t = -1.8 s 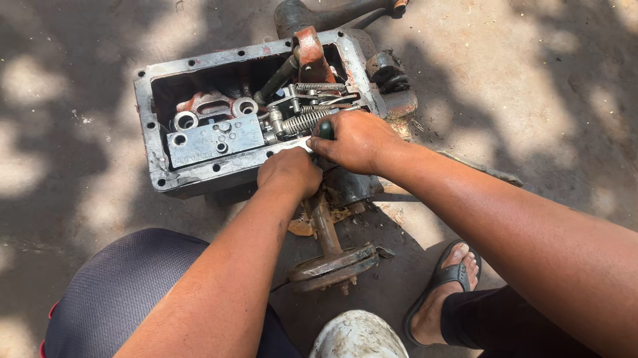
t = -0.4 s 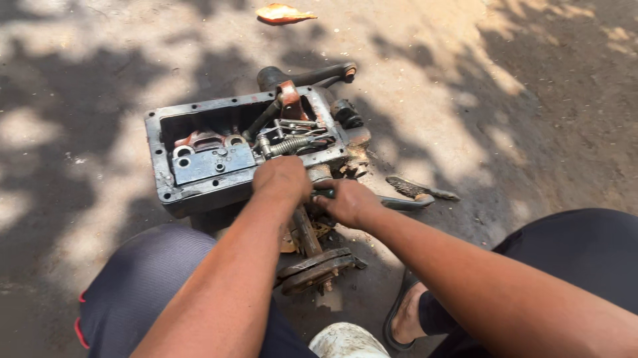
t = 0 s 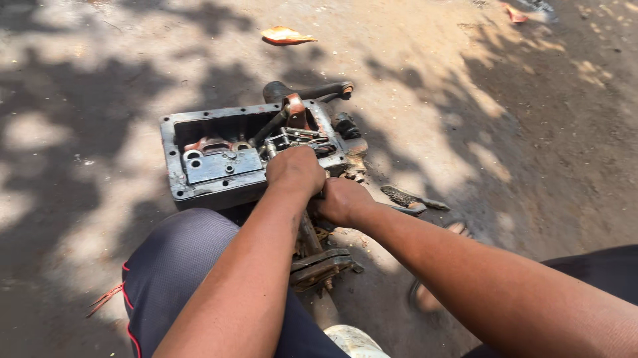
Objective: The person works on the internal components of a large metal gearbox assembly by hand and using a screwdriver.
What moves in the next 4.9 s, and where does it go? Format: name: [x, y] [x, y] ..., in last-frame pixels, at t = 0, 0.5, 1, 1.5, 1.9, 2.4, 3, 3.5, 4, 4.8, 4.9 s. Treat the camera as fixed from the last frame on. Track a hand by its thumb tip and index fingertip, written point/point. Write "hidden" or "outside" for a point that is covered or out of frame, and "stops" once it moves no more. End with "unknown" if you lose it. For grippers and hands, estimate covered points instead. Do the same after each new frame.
green-handled screwdriver: [319, 182] [310, 172] [321, 127] [314, 115] [313, 147] [344, 126] [341, 128] [352, 140] [339, 128] [348, 117] [350, 130]
flat blue metal blade: hidden hidden hidden [309, 167] [312, 165] [316, 162] [323, 177] [309, 167] [303, 168] [313, 163] [307, 165]
left hand: [312, 172]/[303, 167] [270, 173]/[259, 173] [274, 175]/[267, 173] [301, 166]/[295, 161] [304, 173]/[299, 168] [303, 168]/[301, 162] [311, 179]/[303, 176] [298, 166]/[294, 167] [295, 170]/[290, 170] [302, 165]/[294, 166] [301, 167]/[293, 162]
right hand: [310, 206]/[320, 201] [302, 183]/[301, 167] [305, 136]/[313, 127] [297, 124]/[310, 118] [299, 155]/[304, 148] [331, 141]/[339, 129] [324, 137]/[330, 141] [337, 145]/[340, 144] [323, 137]/[329, 140] [333, 130]/[339, 137] [335, 126]/[339, 128]

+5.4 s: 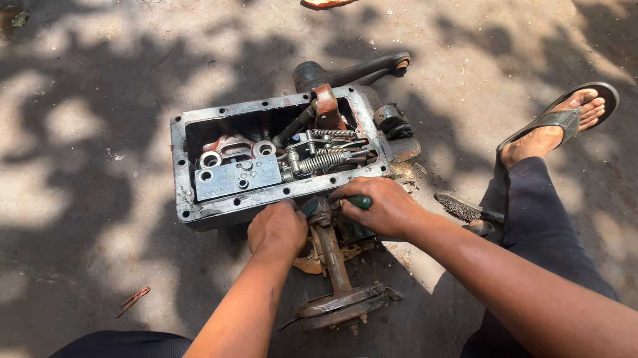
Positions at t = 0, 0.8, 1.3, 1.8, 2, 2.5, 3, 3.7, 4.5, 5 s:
green-handled screwdriver: [357, 201] [354, 186] [347, 199] [330, 187] [338, 171] [357, 200] [351, 206] [347, 243] [349, 196] [361, 208]
left hand: [298, 215]/[292, 215] [302, 223]/[293, 226] [302, 223]/[297, 224] [305, 225]/[297, 226] [305, 226]/[298, 225] [309, 223]/[301, 223] stops
right hand: [342, 209]/[336, 200] [337, 189]/[335, 191] [335, 202]/[342, 206] [322, 196]/[335, 202] [325, 188]/[338, 197] [341, 204]/[345, 209] [334, 207]/[341, 217] [338, 235]/[339, 225] [334, 203]/[340, 215] [343, 208]/[349, 206]

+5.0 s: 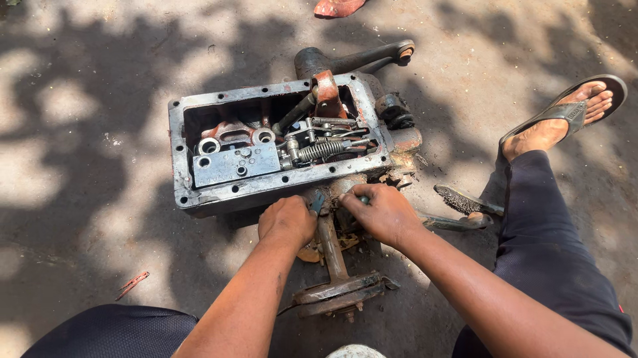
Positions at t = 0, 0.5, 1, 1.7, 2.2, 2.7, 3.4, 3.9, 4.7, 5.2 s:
green-handled screwdriver: [363, 200] [343, 190] [373, 207] [332, 215] [366, 197] [340, 174] [350, 187] [346, 192] [370, 219] [341, 254]
right hand: [344, 200]/[350, 197] [334, 193]/[340, 193] [354, 205]/[357, 205] [326, 218]/[332, 212] [349, 195]/[355, 194] [333, 183]/[342, 186] [339, 195]/[342, 192] [336, 200]/[340, 197] [351, 223]/[348, 211] [334, 260]/[335, 238]

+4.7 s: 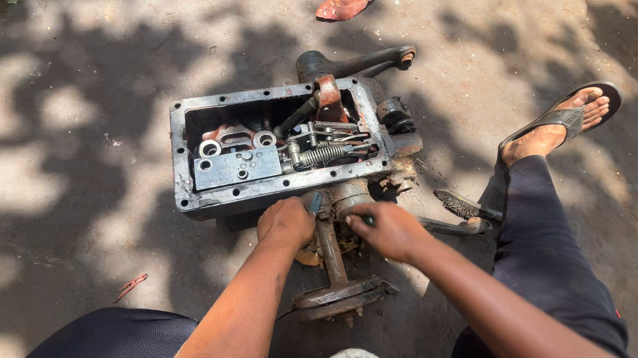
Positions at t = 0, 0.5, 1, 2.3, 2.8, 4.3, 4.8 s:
green-handled screwdriver: [366, 220] [337, 254] [345, 256] [358, 271] [355, 281] [343, 254] [360, 273]
left hand: [310, 215]/[299, 217] [311, 214]/[301, 214] [315, 214]/[311, 206] stops
right hand: [347, 224]/[345, 212] [331, 259]/[332, 239] [337, 258]/[338, 237] [352, 271]/[354, 258] [346, 282]/[349, 260] [338, 259]/[340, 242] [364, 278]/[361, 264]

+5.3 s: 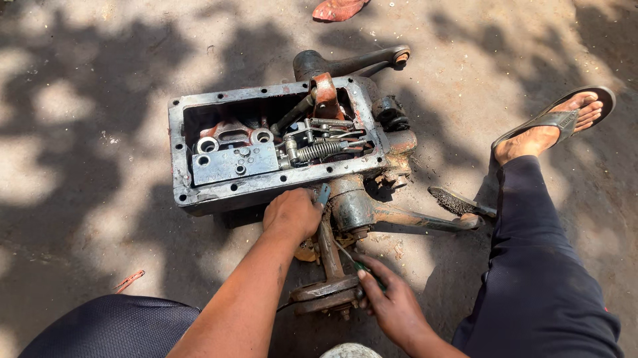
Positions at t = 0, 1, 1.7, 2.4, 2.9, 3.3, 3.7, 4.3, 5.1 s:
green-handled screwdriver: [363, 270] [350, 255] [370, 215] [352, 153] [344, 168] [338, 165] [342, 143] [333, 168] [340, 155]
flat blue metal blade: [323, 196] [309, 196] [304, 199] hidden hidden hidden hidden hidden hidden
left hand: [320, 206]/[312, 202] [308, 207]/[300, 206] [306, 214]/[294, 210] [299, 202]/[296, 199] [300, 201]/[298, 200] [301, 202]/[300, 199] [304, 203]/[301, 203] [303, 203]/[299, 201] [325, 194]/[322, 185]
right hand: [360, 274]/[356, 260] [345, 256]/[345, 237] [356, 212]/[357, 204] [336, 158]/[353, 165] [332, 168]/[342, 168] [325, 161]/[340, 157] [328, 148]/[348, 148] [322, 167]/[336, 162] [325, 165]/[334, 162]

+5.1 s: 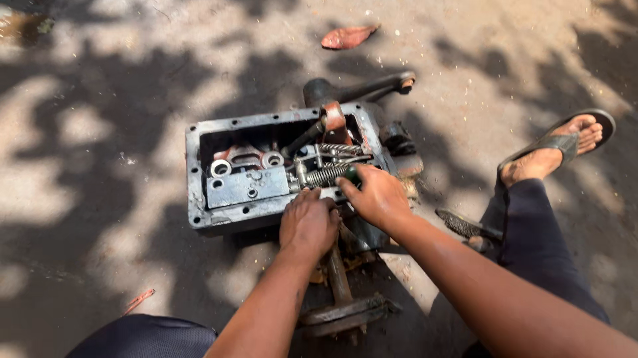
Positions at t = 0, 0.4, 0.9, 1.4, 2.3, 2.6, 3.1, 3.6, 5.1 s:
green-handled screwdriver: [350, 175] [350, 180] [354, 176] [353, 174] [351, 175] [360, 170] [353, 169] [348, 175] [391, 162]
left hand: [334, 214]/[331, 204] [335, 216]/[333, 206] [320, 229]/[323, 218] [328, 223]/[325, 219] [328, 221]/[330, 216] [326, 229]/[322, 222] [289, 236]/[290, 229] [289, 230]/[289, 227] [337, 220]/[339, 215]
right hand: [334, 185]/[344, 182] [340, 180]/[353, 176] [343, 181]/[356, 170] [340, 180]/[355, 173] [340, 184]/[353, 180] [349, 174]/[362, 172] [341, 179]/[354, 169] [339, 183]/[352, 177] [380, 166]/[389, 161]

